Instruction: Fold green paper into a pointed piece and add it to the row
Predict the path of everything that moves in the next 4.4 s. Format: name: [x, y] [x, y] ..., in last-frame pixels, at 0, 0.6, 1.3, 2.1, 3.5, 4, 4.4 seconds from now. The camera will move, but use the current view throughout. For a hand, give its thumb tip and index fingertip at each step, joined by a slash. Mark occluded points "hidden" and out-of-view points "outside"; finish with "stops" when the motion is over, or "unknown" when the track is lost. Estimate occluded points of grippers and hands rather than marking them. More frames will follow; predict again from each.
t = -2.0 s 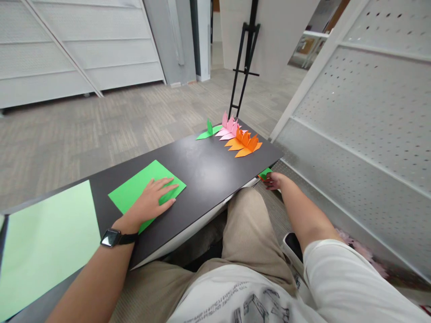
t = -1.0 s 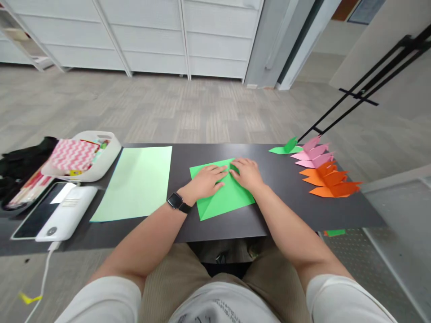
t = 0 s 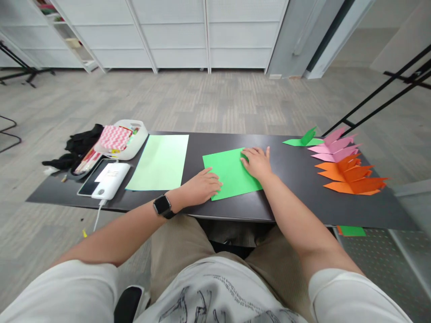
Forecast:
bright green square paper: [232, 173] [233, 174] [242, 166] [243, 163] [241, 142] [252, 157] [258, 162]
left hand: [216, 193]/[220, 195] [216, 176]/[223, 172] [230, 165]/[233, 162] [237, 179]/[236, 179] [214, 142]/[213, 145] [218, 157]/[228, 143] [234, 168]/[243, 152]
right hand: [242, 159]/[239, 154] [243, 158]/[240, 153] [241, 162]/[239, 159] [261, 150]/[257, 149] [276, 137]/[255, 138] [264, 150]/[261, 144] [269, 146]/[259, 140]

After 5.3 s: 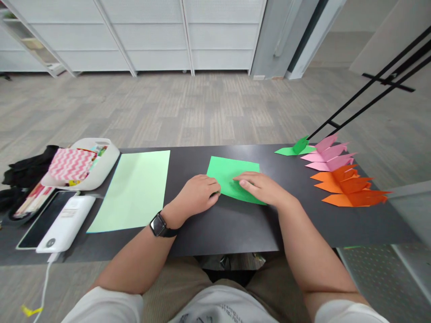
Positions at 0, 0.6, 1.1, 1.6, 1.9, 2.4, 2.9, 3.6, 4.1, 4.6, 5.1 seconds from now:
bright green square paper: [234, 179] [227, 178] [227, 173] [226, 180] [225, 182] [226, 181] [226, 192] stops
left hand: [218, 194]/[217, 196] [209, 171]/[204, 156] [207, 170]/[202, 156] [225, 192]/[228, 179] [226, 194]/[229, 183] [226, 193]/[231, 183] [228, 201]/[234, 195] [224, 201]/[233, 189] [220, 204]/[229, 196] [224, 213]/[225, 196] [224, 214]/[227, 194]
right hand: [237, 185]/[231, 186] [241, 180]/[238, 171] [244, 173]/[244, 162] [246, 179]/[244, 161] [245, 181]/[240, 163] [242, 175]/[238, 172] [239, 184]/[236, 181] [239, 190]/[234, 186] [234, 198]/[231, 192] [235, 195]/[232, 189] [234, 191]/[231, 185]

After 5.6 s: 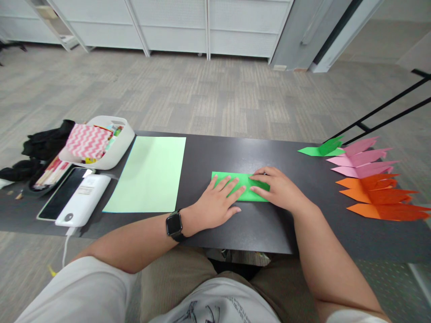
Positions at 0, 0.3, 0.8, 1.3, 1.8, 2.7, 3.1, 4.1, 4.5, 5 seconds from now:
right hand: [252, 187]/[248, 181] [253, 187]/[247, 181] [253, 186]/[248, 180] [254, 186]/[250, 180] [263, 206]/[259, 192] [266, 200]/[259, 190] stops

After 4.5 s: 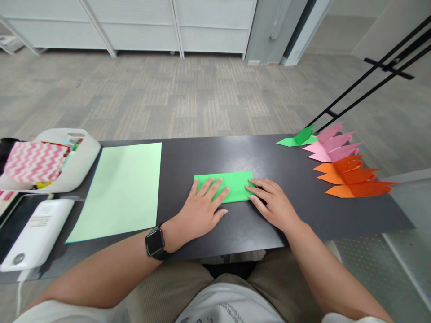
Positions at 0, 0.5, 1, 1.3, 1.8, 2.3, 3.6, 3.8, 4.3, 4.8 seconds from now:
left hand: [225, 210]/[228, 191] [226, 211]/[228, 191] [226, 210]/[229, 190] [226, 211]/[228, 190] [226, 209]/[229, 191] [229, 195]/[229, 191] [229, 198]/[227, 192] [239, 196]/[231, 189] [251, 197]/[236, 184] [250, 198]/[235, 184]

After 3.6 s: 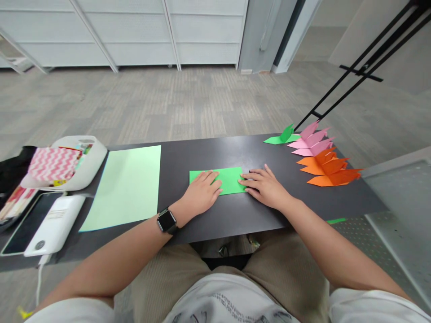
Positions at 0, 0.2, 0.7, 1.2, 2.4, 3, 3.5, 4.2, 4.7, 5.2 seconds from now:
left hand: [221, 190]/[219, 186] [230, 187]/[223, 182] [241, 189]/[227, 178] [240, 189]/[227, 178] [188, 196]/[185, 177] [227, 208]/[223, 194] [231, 212]/[226, 195] [230, 212]/[227, 195] [230, 212]/[228, 196] [226, 211]/[221, 197]
right hand: [246, 189]/[238, 183] [246, 189]/[237, 183] [246, 189]/[237, 184] [247, 188]/[238, 183] [245, 189]/[239, 183] [244, 189]/[238, 183] [248, 179]/[243, 173] [236, 191]/[237, 185] [250, 185]/[253, 183] [238, 189]/[232, 180]

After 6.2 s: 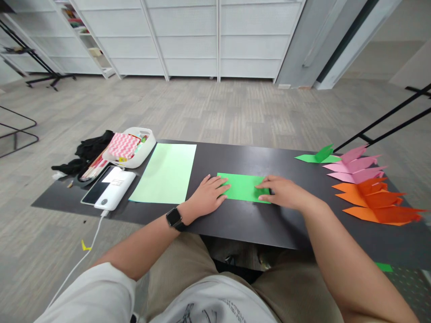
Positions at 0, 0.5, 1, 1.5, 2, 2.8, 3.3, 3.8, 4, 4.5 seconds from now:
bright green square paper: [244, 188] [243, 188] [245, 188] [246, 189] [257, 195] [255, 185] stops
left hand: [226, 196]/[230, 188] [231, 195]/[229, 190] [238, 196]/[243, 190] [237, 195]/[243, 190] [235, 189]/[235, 189] [233, 193]/[239, 190] [230, 194]/[245, 192] [243, 219]/[249, 198] [245, 219]/[248, 197] [250, 219]/[254, 199]
right hand: [260, 196]/[256, 189] [253, 188]/[247, 181] [262, 178]/[260, 176] [262, 180]/[265, 182] [272, 180]/[269, 179] [278, 167]/[269, 163] [271, 189]/[266, 185] [266, 190]/[259, 183] [266, 193]/[258, 188] [265, 187]/[261, 179]

